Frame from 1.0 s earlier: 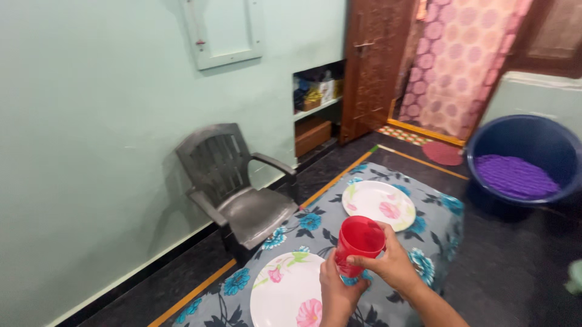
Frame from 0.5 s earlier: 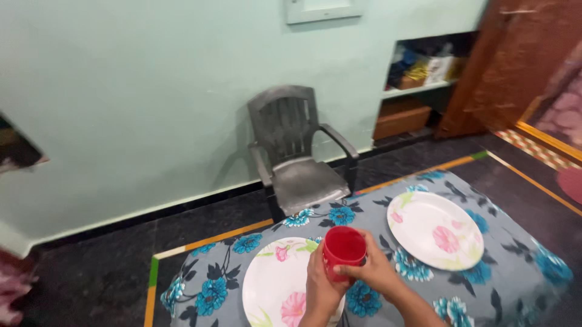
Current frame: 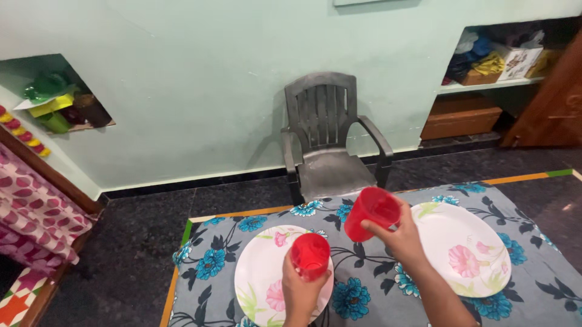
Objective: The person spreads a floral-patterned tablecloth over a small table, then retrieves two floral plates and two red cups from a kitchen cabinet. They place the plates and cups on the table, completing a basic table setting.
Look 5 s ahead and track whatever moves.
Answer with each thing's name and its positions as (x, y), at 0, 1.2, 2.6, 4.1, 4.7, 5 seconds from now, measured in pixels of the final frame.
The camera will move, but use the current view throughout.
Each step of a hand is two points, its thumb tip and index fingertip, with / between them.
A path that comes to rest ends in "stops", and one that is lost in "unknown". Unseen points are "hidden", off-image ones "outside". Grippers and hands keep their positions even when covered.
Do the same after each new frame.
red plastic cup: (372, 214) (357, 241) (357, 241) (357, 241) hidden hidden
red plastic cup: (310, 256) (458, 229) (503, 208) hidden hidden hidden
left hand: (330, 271)/(296, 245) (482, 264)/(429, 200) (508, 259)/(483, 232) outside/(140, 298) outside outside
right hand: (362, 227)/(383, 199) (444, 257)/(467, 210) (502, 230)/(526, 202) (207, 278)/(231, 238) (45, 226)/(52, 189) outside

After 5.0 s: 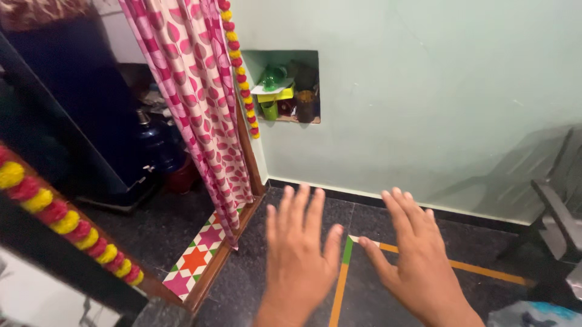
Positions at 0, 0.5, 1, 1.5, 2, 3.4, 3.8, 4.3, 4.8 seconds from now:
left hand: (335, 226)/(315, 188) (205, 139)/(184, 119) (129, 123)/(102, 114) (66, 105)/(43, 96) (22, 95)/outside outside outside outside outside
right hand: (364, 243)/(390, 195) (223, 149)/(221, 114) (139, 125)/(124, 102) (75, 105)/(57, 87) (26, 95)/outside outside outside outside outside

